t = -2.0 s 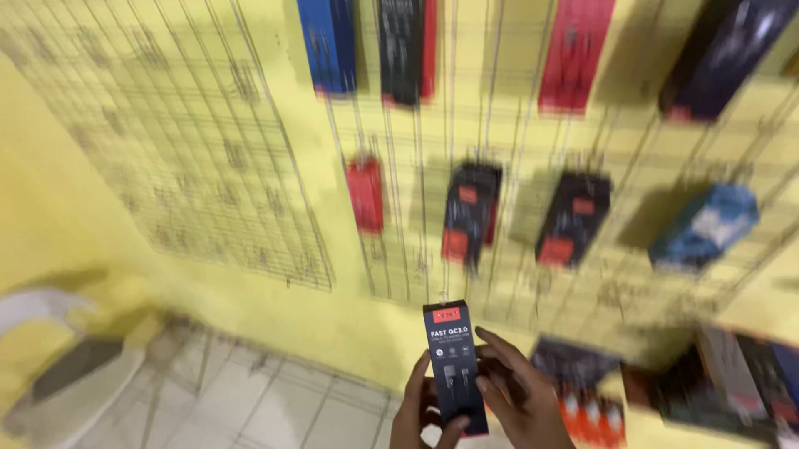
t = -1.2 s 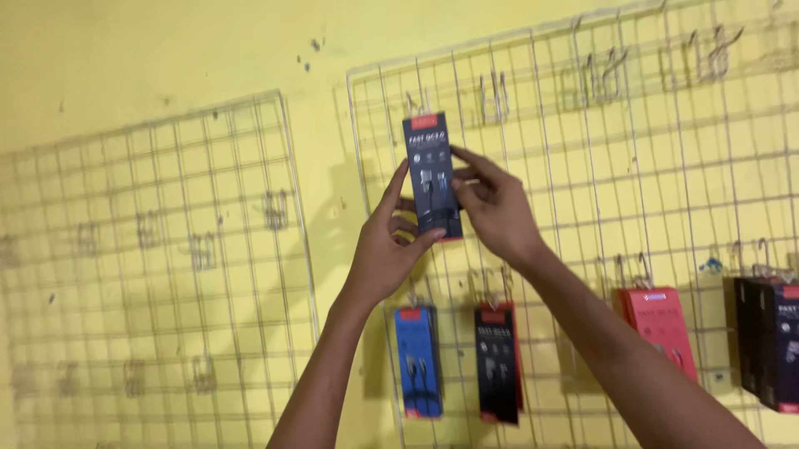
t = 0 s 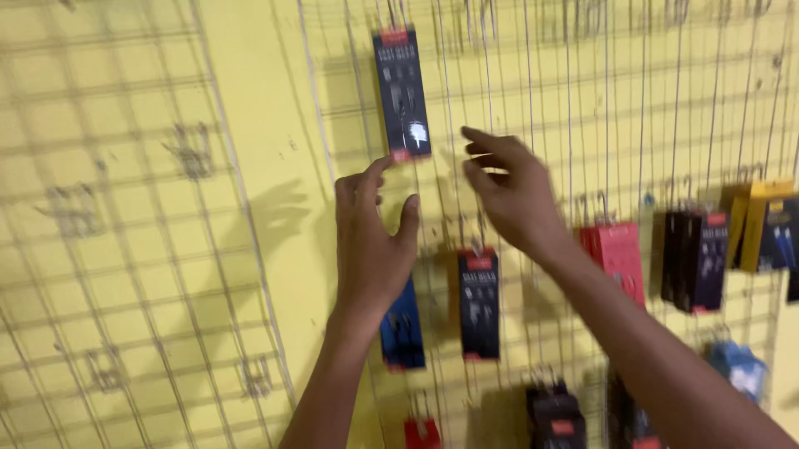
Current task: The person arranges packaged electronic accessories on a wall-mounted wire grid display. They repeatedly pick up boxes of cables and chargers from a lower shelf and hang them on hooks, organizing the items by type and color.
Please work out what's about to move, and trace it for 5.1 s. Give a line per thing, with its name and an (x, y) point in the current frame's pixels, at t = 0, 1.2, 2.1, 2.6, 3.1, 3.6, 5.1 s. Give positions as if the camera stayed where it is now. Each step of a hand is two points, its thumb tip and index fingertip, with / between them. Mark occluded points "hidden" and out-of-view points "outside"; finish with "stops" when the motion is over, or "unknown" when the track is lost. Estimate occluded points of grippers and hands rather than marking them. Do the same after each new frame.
black cable box: outside outside outside outside outside outside (391, 60)
left hand: (412, 208)/(386, 170) outside outside outside outside outside (403, 103)/(351, 11)
right hand: (469, 167)/(466, 131) outside outside outside outside outside (415, 86)/(420, 21)

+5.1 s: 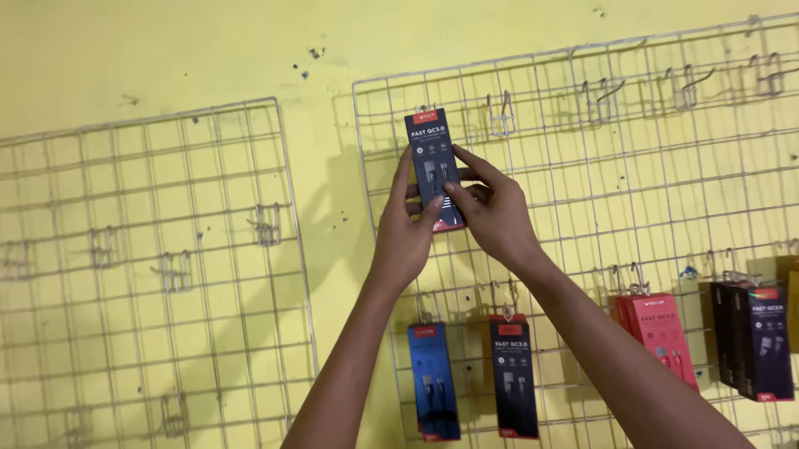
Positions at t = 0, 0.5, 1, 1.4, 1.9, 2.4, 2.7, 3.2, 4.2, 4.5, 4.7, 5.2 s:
black cable box: (434, 170) (437, 166) (412, 195) stops
gray cable box: outside outside outside outside outside outside outside outside (676, 348) (543, 208) (522, 170) (520, 139)
left hand: (441, 199)/(409, 144) (426, 195)/(403, 148) outside outside outside outside outside outside (767, 397)/(698, 327) (584, 237)/(556, 185) (540, 196)/(524, 147) (522, 165)/(510, 125)
right hand: (450, 188)/(454, 147) (438, 180)/(446, 150) outside/(586, 448) outside outside outside outside outside (749, 387)/(710, 318) (599, 224)/(590, 179) (562, 181)/(560, 144) (545, 152)/(547, 124)

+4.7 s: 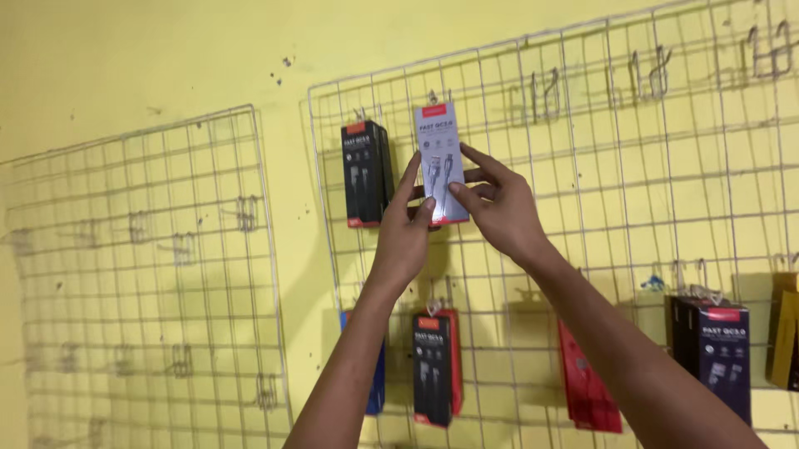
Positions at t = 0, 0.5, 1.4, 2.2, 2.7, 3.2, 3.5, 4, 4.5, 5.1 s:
gray cable box: (442, 163) (450, 126) hidden hidden hidden hidden hidden hidden (400, 122) hidden
gray cable box: outside outside outside outside outside outside outside outside (432, 145) (407, 129)
left hand: (434, 196)/(420, 144) (437, 159)/(428, 115) outside outside outside outside outside outside (427, 186)/(407, 135) (405, 161)/(391, 119)
right hand: (453, 183)/(463, 139) (458, 145)/(469, 112) outside outside outside outside outside outside (446, 180)/(459, 128) (421, 152)/(434, 115)

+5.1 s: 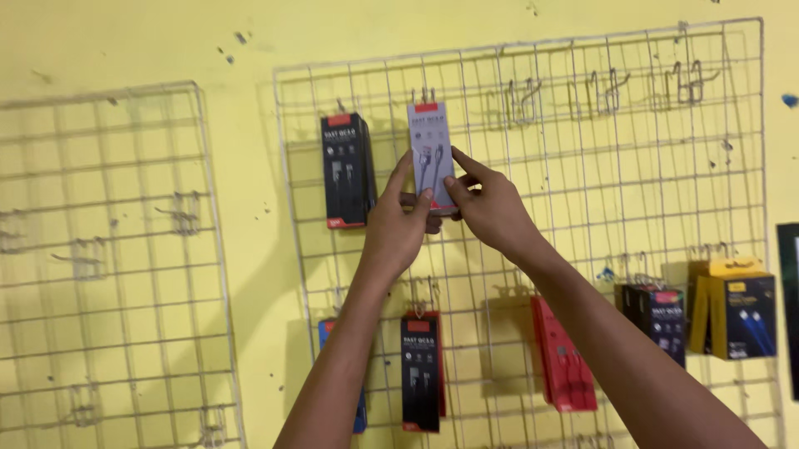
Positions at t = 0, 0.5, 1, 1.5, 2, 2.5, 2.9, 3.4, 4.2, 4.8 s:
gray cable box: (432, 157) hidden hidden hidden hidden hidden hidden (412, 155) stops
blue cable box: outside outside outside outside outside outside outside (575, 218) (527, 145) (533, 135)
left hand: (431, 188)/(410, 147) outside outside outside outside outside outside (612, 298)/(580, 213) (556, 186)/(527, 132) (554, 186)/(530, 130)
right hand: (446, 179)/(451, 146) outside outside outside outside outside outside (613, 278)/(618, 217) (560, 170)/(560, 144) (565, 169)/(569, 138)

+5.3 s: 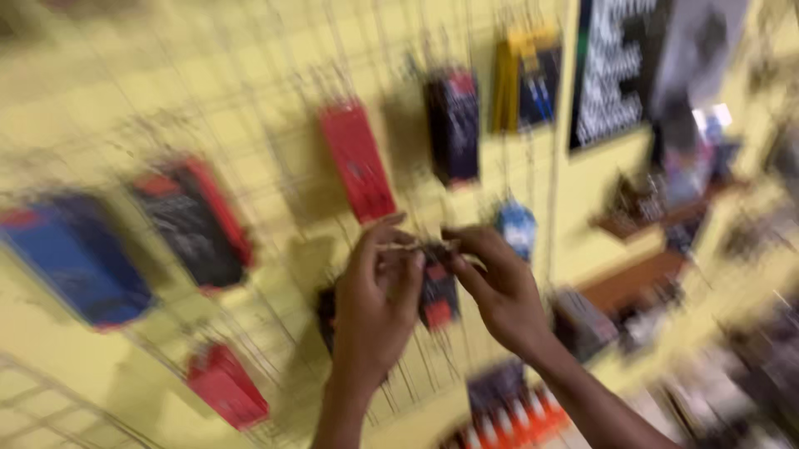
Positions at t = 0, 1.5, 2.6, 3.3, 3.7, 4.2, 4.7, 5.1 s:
gray cable box: (584, 317) (644, 326) outside hidden hidden hidden hidden hidden
orange charger box: (562, 403) (562, 403) (562, 403) (562, 403) (562, 403) (562, 403) (564, 428) (593, 420)
left hand: (415, 264)/(402, 229) (650, 344)/(605, 311) outside (371, 182)/(325, 132) (535, 442)/(534, 425) outside outside outside
right hand: (461, 271)/(453, 246) (636, 322)/(629, 300) outside (452, 149)/(445, 105) (576, 447)/(563, 438) outside outside outside

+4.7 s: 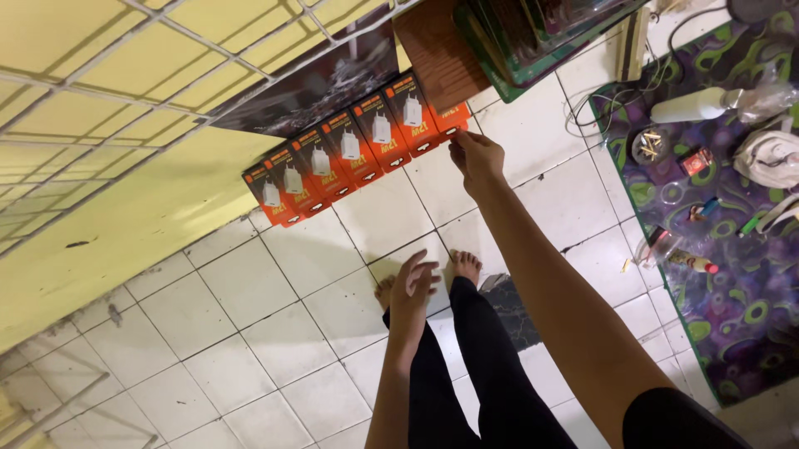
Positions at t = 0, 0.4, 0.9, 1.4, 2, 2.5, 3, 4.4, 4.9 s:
orange charger box: (449, 117) (500, 142) outside hidden hidden hidden hidden hidden hidden
left hand: (428, 268)/(427, 250) (417, 294)/(418, 277) outside/(521, 383) unknown
right hand: (461, 131)/(459, 132) (517, 169)/(516, 166) (614, 399)/(596, 381) unknown

